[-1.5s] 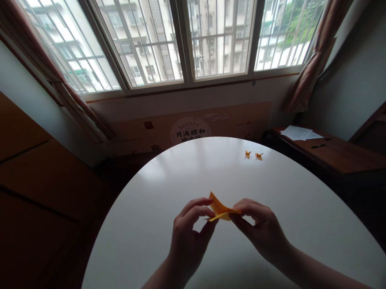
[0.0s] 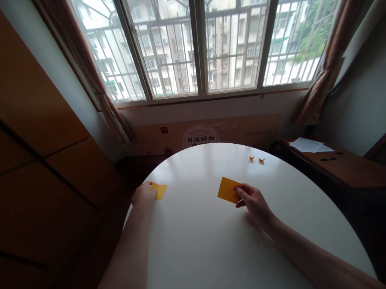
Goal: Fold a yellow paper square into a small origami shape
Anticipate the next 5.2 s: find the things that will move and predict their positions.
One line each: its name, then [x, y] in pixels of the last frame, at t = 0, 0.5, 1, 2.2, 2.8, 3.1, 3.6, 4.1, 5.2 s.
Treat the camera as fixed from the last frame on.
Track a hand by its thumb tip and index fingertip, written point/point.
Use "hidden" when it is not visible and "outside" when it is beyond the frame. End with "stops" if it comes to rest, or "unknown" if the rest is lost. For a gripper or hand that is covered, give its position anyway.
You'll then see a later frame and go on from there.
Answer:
single yellow origami sheet: [230, 190] [227, 194] [227, 196] [230, 199] [230, 198] [230, 198] [233, 201] stops
left hand: [153, 192]/[153, 185] [199, 181]/[201, 177] [226, 210]/[228, 199] [227, 197]/[223, 199] [229, 198]/[227, 203] [228, 200]/[227, 204] [222, 198]/[224, 193] [222, 198]/[225, 196] [224, 198]/[229, 198]
right hand: [234, 187]/[232, 190] [230, 189]/[228, 193] [229, 190]/[227, 194] [230, 194]/[228, 195] [230, 196]/[226, 190] [229, 194]/[226, 192] [229, 196]/[223, 191] [229, 195]/[222, 192] [230, 195]/[223, 189]

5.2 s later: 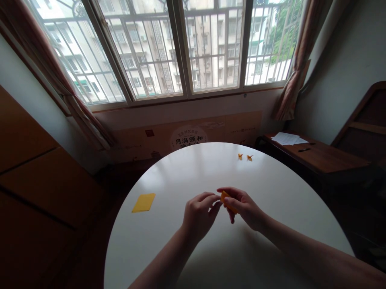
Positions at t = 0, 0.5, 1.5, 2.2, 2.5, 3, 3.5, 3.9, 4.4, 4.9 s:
single yellow origami sheet: [227, 202] [228, 201] [231, 199] [233, 199] [233, 199] [234, 199] [234, 198] [234, 200] [231, 208] [233, 210]
left hand: [218, 202]/[223, 201] [219, 203]/[223, 202] [222, 205]/[224, 203] [221, 204]/[223, 202] [222, 204]/[223, 203] [222, 204]/[224, 202] [222, 204]/[223, 200] [225, 203]/[226, 204] [224, 205]/[223, 208] [225, 207]/[224, 211]
right hand: [224, 197]/[217, 192] [225, 199]/[218, 192] [226, 205]/[220, 193] [226, 203]/[220, 192] [226, 203]/[220, 192] [226, 202]/[220, 192] [226, 202]/[221, 188] [226, 203]/[221, 188] [223, 205]/[225, 205] [226, 199]/[227, 201]

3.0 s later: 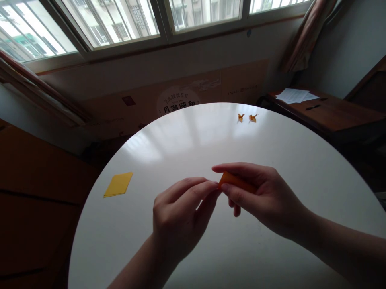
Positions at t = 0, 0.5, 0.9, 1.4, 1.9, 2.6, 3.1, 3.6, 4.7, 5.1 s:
single yellow origami sheet: [235, 182] [235, 181] [235, 183] [231, 195] [233, 198] [233, 196] [238, 202] [238, 200] [232, 199] [231, 198]
left hand: [215, 191]/[218, 189] [215, 190]/[217, 185] [220, 189]/[221, 189] [217, 192]/[217, 195] [220, 194]/[218, 198] [217, 189]/[217, 194] [214, 198]/[221, 192] [217, 197]/[221, 193] [210, 193]/[214, 200] [211, 191]/[215, 198]
right hand: [222, 189]/[211, 171] [221, 188]/[212, 165] [222, 189]/[213, 164] [216, 194]/[220, 190] [222, 183]/[223, 184] [217, 190]/[219, 194] [220, 189]/[222, 197] [218, 191]/[226, 199] [219, 191]/[220, 192] [219, 191]/[221, 191]

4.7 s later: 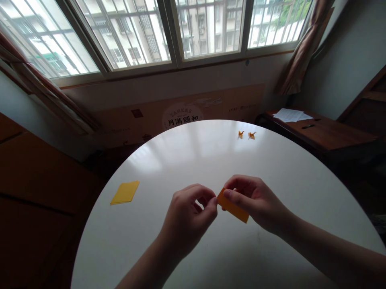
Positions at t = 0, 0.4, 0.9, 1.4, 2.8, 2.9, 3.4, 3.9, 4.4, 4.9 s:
single yellow origami sheet: [233, 206] [232, 206] [228, 211] [208, 188] [227, 197] [228, 198] [229, 199] [233, 204] [231, 198] [233, 200]
left hand: [214, 200]/[217, 207] [214, 199]/[217, 206] [214, 197]/[215, 204] [197, 176]/[195, 182] [222, 196]/[220, 199] [220, 195]/[218, 196] [218, 194]/[217, 199] [223, 208]/[224, 196] [222, 208]/[225, 197] [223, 205]/[227, 198]
right hand: [221, 197]/[222, 199] [222, 198]/[223, 199] [216, 204]/[218, 208] [227, 180]/[230, 188] [224, 185]/[221, 197] [224, 184]/[222, 197] [221, 186]/[220, 196] [224, 188]/[225, 204] [222, 200]/[229, 211] [223, 200]/[229, 210]

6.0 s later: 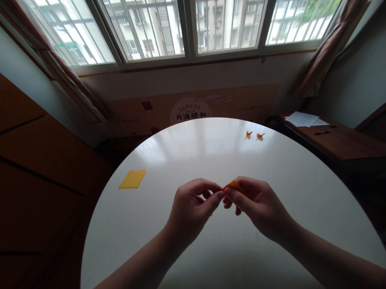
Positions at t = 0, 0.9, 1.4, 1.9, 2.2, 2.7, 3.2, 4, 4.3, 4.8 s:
single yellow origami sheet: [234, 187] [236, 203] [235, 201] [234, 202] [234, 202] [239, 207] [240, 207] [232, 201] [230, 202] [224, 204]
left hand: [225, 193]/[224, 196] [223, 200]/[222, 202] [224, 200]/[223, 203] [225, 201]/[223, 204] [224, 199]/[223, 203] [220, 199]/[225, 195] [222, 201]/[227, 197] [217, 195]/[218, 202] [216, 193]/[217, 200] [213, 189]/[214, 198]
right hand: [225, 191]/[224, 200] [229, 191]/[230, 192] [229, 190]/[231, 190] [228, 188]/[231, 191] [230, 188]/[231, 189] [227, 194]/[227, 198] [229, 197]/[228, 203] [226, 190]/[225, 193] [224, 192]/[224, 196] [222, 197]/[221, 201]

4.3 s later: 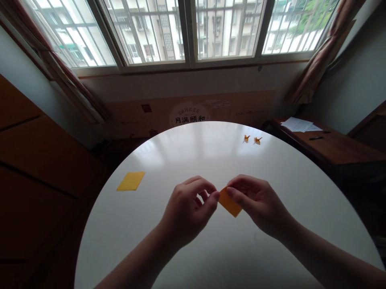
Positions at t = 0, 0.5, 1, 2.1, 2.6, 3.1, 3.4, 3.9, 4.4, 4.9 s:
single yellow origami sheet: [230, 202] [224, 205] [211, 189] [227, 202] [226, 204] stops
left hand: [217, 194]/[217, 200] [214, 190]/[215, 199] [199, 173]/[199, 180] [224, 191]/[220, 193] [224, 192]/[221, 199] [222, 189]/[219, 195] [220, 188]/[217, 195] [220, 193]/[220, 198] stops
right hand: [225, 192]/[224, 197] [223, 198]/[221, 202] [230, 182]/[230, 187] [225, 194]/[225, 203] [224, 194]/[224, 200] [222, 199]/[222, 199] [222, 194]/[222, 199] [220, 198]/[221, 197] stops

